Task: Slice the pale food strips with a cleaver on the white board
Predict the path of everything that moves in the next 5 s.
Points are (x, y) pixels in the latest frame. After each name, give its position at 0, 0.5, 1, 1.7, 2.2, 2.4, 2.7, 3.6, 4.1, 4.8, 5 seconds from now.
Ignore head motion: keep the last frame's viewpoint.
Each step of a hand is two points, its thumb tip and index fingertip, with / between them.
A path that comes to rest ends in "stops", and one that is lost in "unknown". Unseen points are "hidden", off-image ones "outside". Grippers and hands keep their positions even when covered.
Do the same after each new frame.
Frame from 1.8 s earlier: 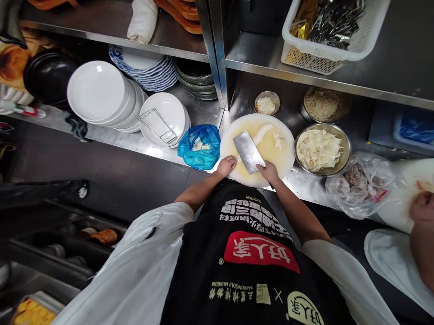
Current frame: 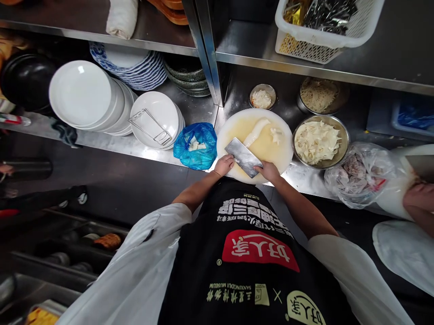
steel cleaver: (243, 157) (270, 177) (275, 173) (264, 159) (263, 139) (274, 130) (276, 148) (276, 159) (262, 150) (270, 144) (270, 137)
long pale food strip: (252, 137) (251, 137) (252, 138) (249, 139) (244, 148) (248, 145) (254, 137) (255, 135) (248, 149) (252, 147) (252, 147)
left hand: (232, 161)/(235, 162) (231, 163)/(234, 162) (251, 122)/(252, 120) (234, 162)/(235, 162) (230, 170)/(231, 171) (229, 169)/(231, 171) (236, 149)/(240, 149) (248, 153)/(257, 155) (242, 167)/(249, 167) (241, 171)/(243, 172) (241, 171)/(243, 172)
right hand: (253, 167)/(258, 166) (283, 190)/(289, 194) (283, 190)/(286, 194) (276, 175)/(276, 178) (276, 150)/(278, 154) (284, 143)/(285, 146) (284, 165)/(284, 169) (278, 179)/(276, 177) (276, 173)/(274, 168) (274, 167)/(274, 164) (273, 164)/(273, 160)

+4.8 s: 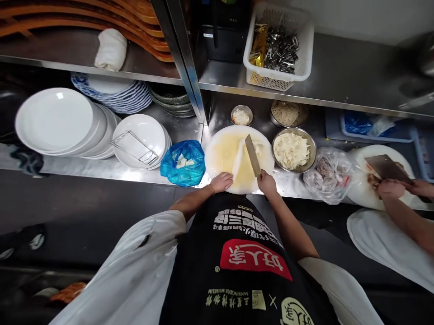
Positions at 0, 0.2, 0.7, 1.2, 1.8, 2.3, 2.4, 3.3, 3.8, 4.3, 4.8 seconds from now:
steel cleaver: (253, 156) (252, 150) (251, 160) (252, 163) (249, 175) (246, 184) (245, 188) (247, 197) (247, 177) (245, 171) (250, 158)
left hand: (230, 184)/(232, 184) (230, 184)/(232, 184) (229, 184)/(231, 185) (230, 186)/(230, 186) (229, 186)/(231, 186) (227, 187)/(232, 187) (227, 187)/(232, 186) (226, 188)/(232, 186) (228, 188)/(231, 186) (231, 183)/(233, 179) (229, 175)/(230, 174)
right hand: (259, 176)/(259, 174) (258, 173)/(258, 170) (261, 179)/(259, 179) (261, 185)/(260, 185) (259, 197)/(259, 198) (256, 207)/(256, 207) (257, 209)/(257, 210) (259, 217)/(259, 218) (258, 201)/(259, 200) (260, 186)/(261, 187) (263, 172)/(264, 175)

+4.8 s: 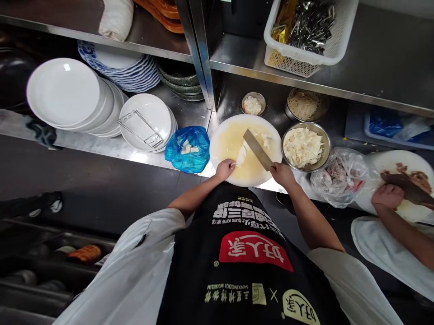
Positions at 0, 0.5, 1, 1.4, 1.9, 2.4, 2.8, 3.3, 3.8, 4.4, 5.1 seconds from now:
steel cleaver: (258, 150) (263, 134) (267, 168) (256, 163) (297, 159) (312, 163) (298, 158) (308, 149) (292, 157) (270, 171) (272, 168)
long pale food strip: (242, 154) (244, 149) (242, 152) (245, 158) (301, 142) hidden hidden hidden hidden hidden hidden
small pale food piece: (266, 141) (266, 141) (266, 141) (266, 141) (266, 141) (268, 141) (250, 154) (249, 153) (251, 152) (249, 153) (245, 151)
left hand: (233, 166)/(235, 165) (234, 161)/(234, 157) (252, 140)/(256, 135) (246, 160)/(247, 153) (295, 138)/(295, 131) (265, 143)/(265, 143) (244, 160)/(249, 159) stops
right hand: (270, 167)/(270, 169) (273, 157)/(273, 159) (275, 187)/(277, 194) (258, 181)/(261, 185) (292, 173)/(293, 178) (299, 178)/(297, 180) (297, 183)/(295, 183) (301, 175)/(300, 175) (292, 180)/(290, 185) (274, 188)/(276, 194) (273, 187)/(274, 192)

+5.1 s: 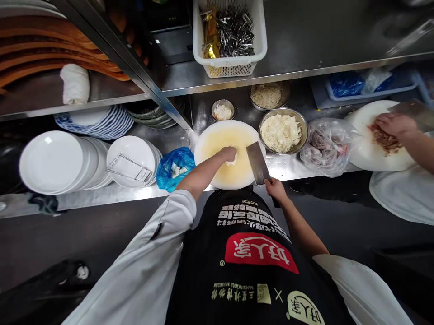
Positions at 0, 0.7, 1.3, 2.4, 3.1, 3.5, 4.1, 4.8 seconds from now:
steel cleaver: (258, 163) (246, 160) (248, 156) (241, 167) (238, 171) (232, 167) (235, 162) (246, 170)
small pale food piece: (229, 156) (225, 155) (225, 154) (224, 156) (223, 156) (220, 157) (222, 156) (229, 152)
right hand: (265, 180)/(268, 185) (257, 177)/(260, 182) (259, 170)/(263, 174) (252, 185)/(252, 187) (247, 189)/(248, 191) (244, 189)/(245, 191) (244, 183)/(246, 183) (252, 188)/(256, 193)

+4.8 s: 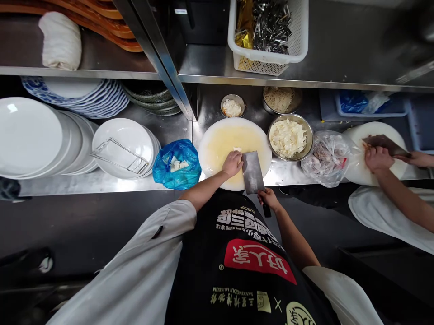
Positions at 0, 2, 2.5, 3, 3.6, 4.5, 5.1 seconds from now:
steel cleaver: (253, 172) (252, 166) (251, 165) (250, 164) (258, 164) (239, 150) (256, 157)
long pale food strip: hidden hidden (174, 156) (194, 161) (214, 166) (227, 162) (214, 134)
right hand: (257, 191)/(261, 196) (260, 186)/(260, 184) (258, 185)/(259, 183) (258, 184)/(259, 181) (263, 184)/(263, 185) (243, 170)/(243, 170) (265, 177)/(263, 177)

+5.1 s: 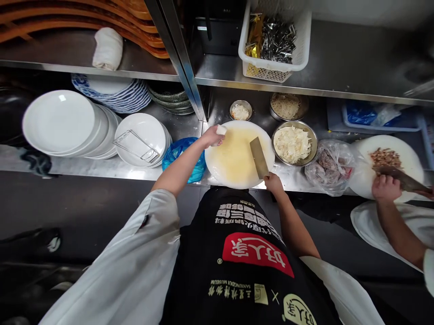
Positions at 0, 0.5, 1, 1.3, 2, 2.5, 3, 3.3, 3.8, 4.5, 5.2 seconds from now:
steel cleaver: (259, 158) (258, 158) (258, 158) (259, 158) (240, 165) (237, 161) (233, 160) (242, 173) (250, 165) (246, 168) (248, 168)
long pale food strip: (221, 131) (231, 141) (233, 154) (246, 137) (245, 142) stops
left hand: (224, 137)/(224, 132) (236, 163)/(240, 161) (238, 140)/(235, 136) (241, 152)/(244, 148) (224, 174)/(228, 171) (224, 171)/(227, 171) (224, 171)/(227, 171) (217, 162)/(221, 161) (230, 169)/(234, 161) (230, 175)/(235, 173) (236, 169)/(238, 168)
right hand: (266, 177)/(264, 178) (265, 178)/(264, 176) (265, 177)/(263, 176) (265, 178)/(263, 177) (254, 178)/(257, 182) (244, 172)/(248, 175) (240, 172)/(244, 173) (254, 184)/(257, 185) (260, 178)/(264, 182) stops

